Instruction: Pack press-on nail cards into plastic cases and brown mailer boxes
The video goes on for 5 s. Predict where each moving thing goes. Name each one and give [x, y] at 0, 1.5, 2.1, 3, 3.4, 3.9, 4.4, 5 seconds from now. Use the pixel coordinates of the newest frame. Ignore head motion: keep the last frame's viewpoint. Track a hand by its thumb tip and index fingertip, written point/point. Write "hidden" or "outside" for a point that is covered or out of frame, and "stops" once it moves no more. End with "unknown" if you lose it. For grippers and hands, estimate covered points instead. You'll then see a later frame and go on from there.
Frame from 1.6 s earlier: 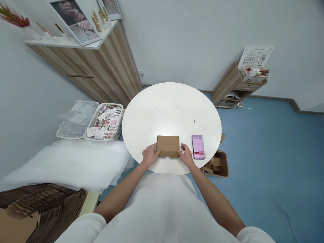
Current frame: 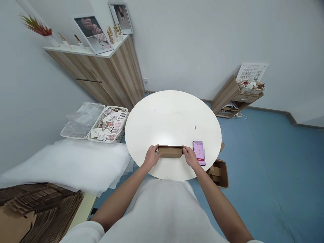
brown cardboard mailer box: [170, 151] [172, 151] [170, 160] [180, 162] [235, 173] [263, 182] hidden hidden
left hand: [161, 152]/[160, 145] [160, 156]/[161, 151] [164, 164]/[159, 160] [173, 166]/[170, 156] [228, 173]/[224, 163] [256, 185]/[248, 170] [211, 178]/[207, 169] [139, 189]/[138, 179]
right hand: [184, 149]/[181, 146] [184, 156]/[182, 151] [180, 168]/[182, 162] [187, 170]/[191, 165] [241, 185]/[246, 182] [261, 195]/[271, 195] [227, 175]/[229, 169] [154, 178]/[151, 172]

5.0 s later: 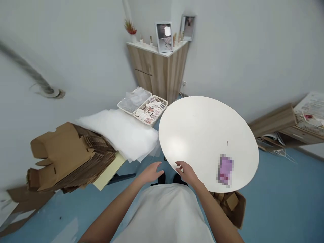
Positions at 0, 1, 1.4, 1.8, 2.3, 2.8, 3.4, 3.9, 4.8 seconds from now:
press-on nail card: hidden hidden [140, 115] [140, 115] [139, 112] [144, 116] [166, 130] [201, 154] [210, 160]
left hand: [165, 172]/[164, 164] [144, 132]/[144, 129] [140, 116]/[136, 114] [141, 115]/[137, 115] [136, 113]/[136, 114] [142, 116]/[141, 117] [161, 130]/[161, 129] [194, 160]/[199, 144] [207, 162]/[208, 153]
right hand: [178, 169]/[176, 164] [159, 129]/[158, 128] [144, 117]/[143, 115] [143, 116]/[142, 112] [144, 112]/[144, 113] [146, 117]/[144, 118] [171, 128]/[172, 127] [207, 154]/[206, 150] [213, 171]/[216, 159]

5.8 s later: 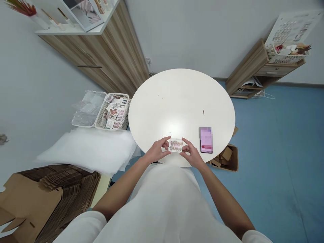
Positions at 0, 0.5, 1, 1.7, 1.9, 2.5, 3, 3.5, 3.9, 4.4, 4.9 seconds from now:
press-on nail card: [176, 145] [155, 135] [140, 126] [139, 123] [139, 121] stops
left hand: [170, 153]/[172, 138] [149, 140]/[150, 128] [136, 130]/[136, 121] [135, 129]/[134, 120] [135, 128]/[134, 119] [135, 127]/[133, 118] [135, 131]/[133, 123] [120, 143]/[120, 137] [86, 133]/[86, 131] [82, 128]/[80, 122] [80, 126]/[77, 121]
right hand: [181, 154]/[182, 139] [159, 140]/[160, 129] [142, 129]/[144, 121] [140, 126]/[145, 119] [140, 125]/[144, 118] [137, 123]/[144, 117] [137, 129]/[143, 122] [129, 134]/[130, 133] [104, 131]/[105, 129] [93, 125]/[90, 120] [89, 122]/[88, 120]

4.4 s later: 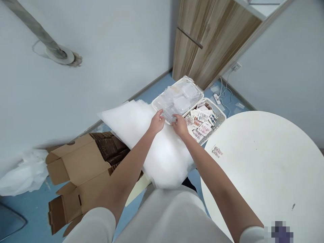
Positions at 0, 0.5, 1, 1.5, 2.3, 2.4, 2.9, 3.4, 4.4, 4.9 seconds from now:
clear hinged plastic case: [169, 117] [169, 116] [195, 142] [265, 233] outside outside outside outside outside outside
left hand: [163, 119]/[163, 109] [164, 117]/[164, 108] [190, 138]/[189, 134] [257, 230]/[249, 223] outside outside outside outside outside outside
right hand: [173, 122]/[173, 115] [174, 120]/[173, 115] [204, 141]/[204, 136] outside/[281, 235] outside outside outside outside outside outside

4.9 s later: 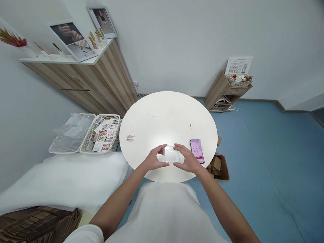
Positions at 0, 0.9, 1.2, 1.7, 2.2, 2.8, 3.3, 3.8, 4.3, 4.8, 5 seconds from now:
clear hinged plastic case: [171, 155] [175, 155] [174, 154] [173, 153] [169, 152] [164, 154] [166, 151] stops
left hand: [169, 165]/[168, 146] [172, 166]/[172, 148] [174, 166]/[172, 147] [168, 158]/[168, 153] [164, 162]/[164, 157] [160, 161]/[158, 156] [161, 160]/[161, 155] [161, 163]/[162, 158] [161, 163]/[161, 158] [163, 164]/[161, 158] [164, 165]/[161, 158]
right hand: [176, 165]/[173, 149] [177, 166]/[176, 151] [176, 163]/[176, 148] [175, 157]/[175, 146] [176, 148]/[172, 149] [167, 165]/[167, 159] [167, 163]/[170, 159] [168, 166]/[173, 159] [170, 166]/[175, 159] [170, 167]/[172, 159] [170, 167]/[172, 159]

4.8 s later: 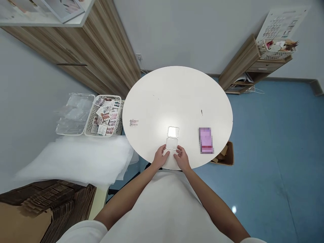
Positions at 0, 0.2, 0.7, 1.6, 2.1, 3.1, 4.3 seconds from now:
press-on nail card: [134, 123] [134, 123] [134, 123] [133, 123] [133, 123] [146, 132] [172, 144]
left hand: [168, 152]/[166, 144] [169, 152]/[166, 144] [154, 150]/[151, 144] [132, 129]/[129, 118] [131, 128]/[131, 119] [143, 137]/[144, 125] [167, 149]/[168, 141]
right hand: [175, 155]/[178, 146] [175, 155]/[178, 146] [169, 150]/[171, 140] [138, 128]/[140, 119] [139, 127]/[139, 119] [152, 137]/[152, 125] [176, 150]/[177, 140]

